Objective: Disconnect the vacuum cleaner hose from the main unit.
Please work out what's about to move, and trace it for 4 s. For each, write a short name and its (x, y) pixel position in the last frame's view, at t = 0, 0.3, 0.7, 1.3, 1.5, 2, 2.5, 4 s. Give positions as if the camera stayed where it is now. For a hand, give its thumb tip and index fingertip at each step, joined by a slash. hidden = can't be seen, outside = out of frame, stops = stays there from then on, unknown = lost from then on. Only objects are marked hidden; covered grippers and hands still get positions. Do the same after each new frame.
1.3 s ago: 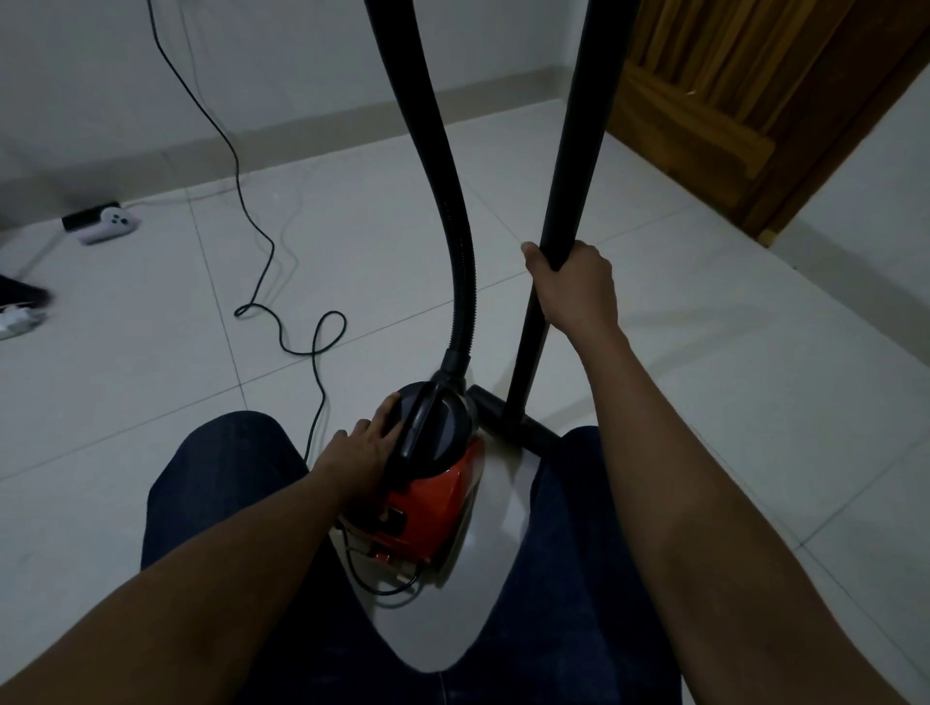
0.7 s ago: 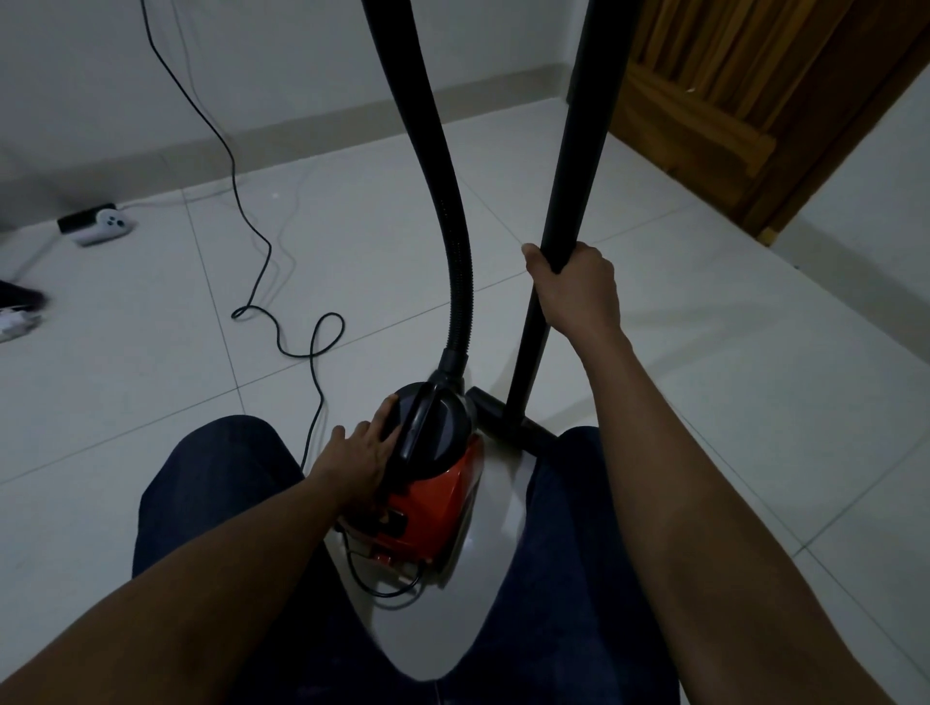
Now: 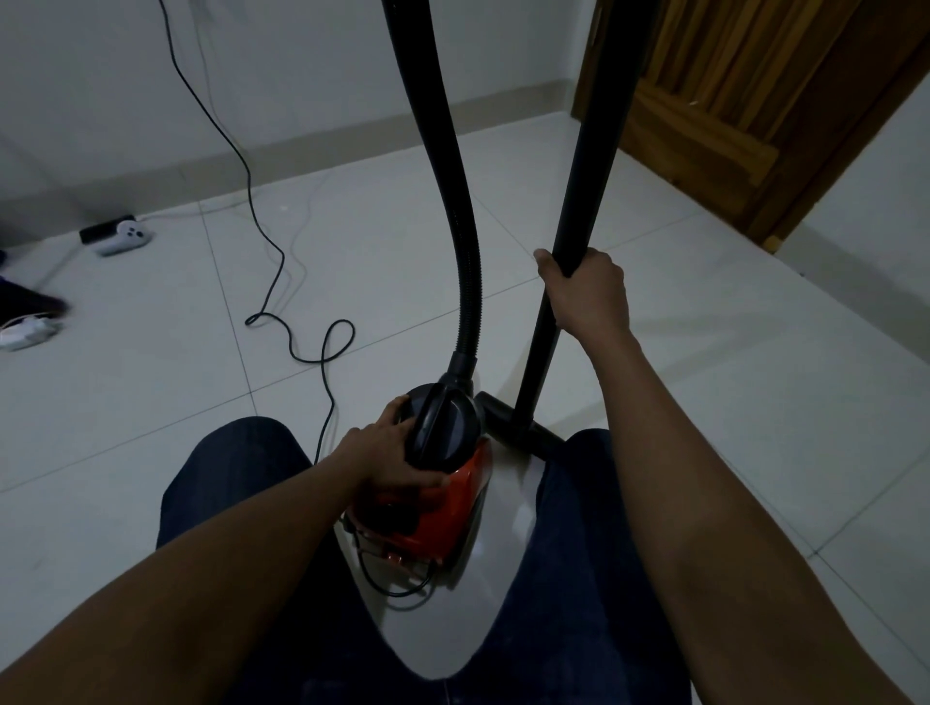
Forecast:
red and black vacuum cleaner body: (429, 480) (430, 478) (430, 478) (430, 477) (430, 477) (428, 478) (427, 477) (405, 293)
black vacuum wand with floor nozzle: (578, 218) (579, 218) (579, 218) (577, 218) (578, 218) (577, 219) (577, 219) (623, 43)
black flexible vacuum hose: (452, 186) (452, 186) (452, 186) (452, 186) (452, 186) (452, 186) (452, 186) outside
left hand: (448, 480)/(429, 409) (444, 445)/(425, 426) (440, 446)/(427, 430) (439, 444)/(426, 430) (438, 444)/(427, 430) (438, 444)/(427, 430) (438, 444)/(427, 428) (435, 212)/(423, 227)
right hand: (540, 246)/(556, 272) (541, 247)/(558, 271) (541, 246)/(556, 274) (541, 246)/(555, 272) (541, 248)/(556, 273) (539, 247)/(555, 275) (540, 247)/(554, 273) (566, 119)/(585, 129)

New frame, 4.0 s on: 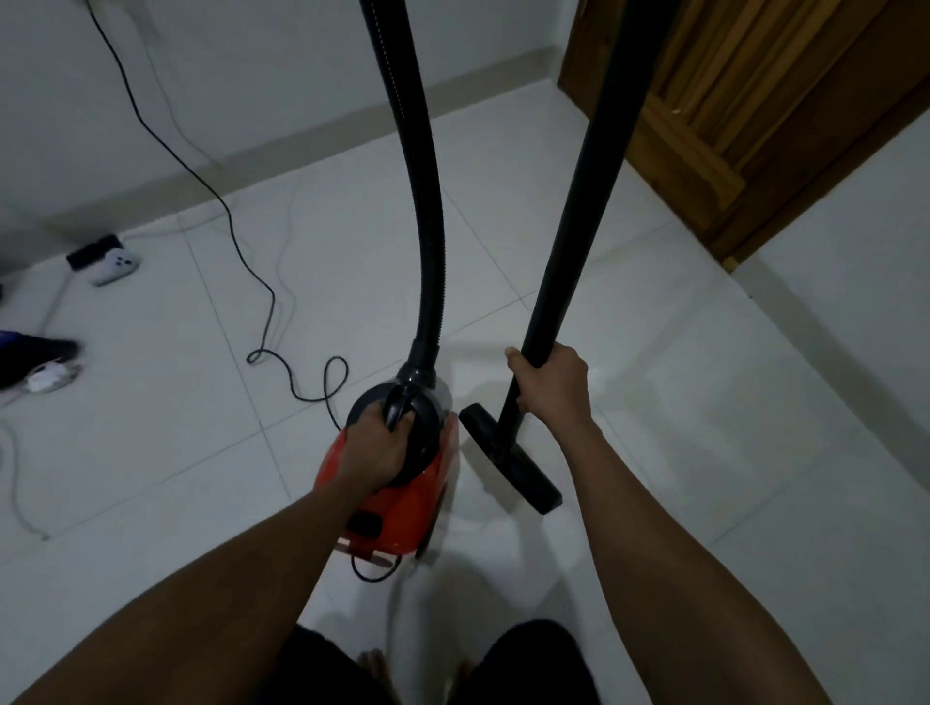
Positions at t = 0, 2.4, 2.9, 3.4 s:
black vacuum wand with floor nozzle: (555, 291) outside stops
right hand: (508, 349)/(521, 364) outside/(584, 2) outside/(579, 19) (572, 2)/(588, 15)

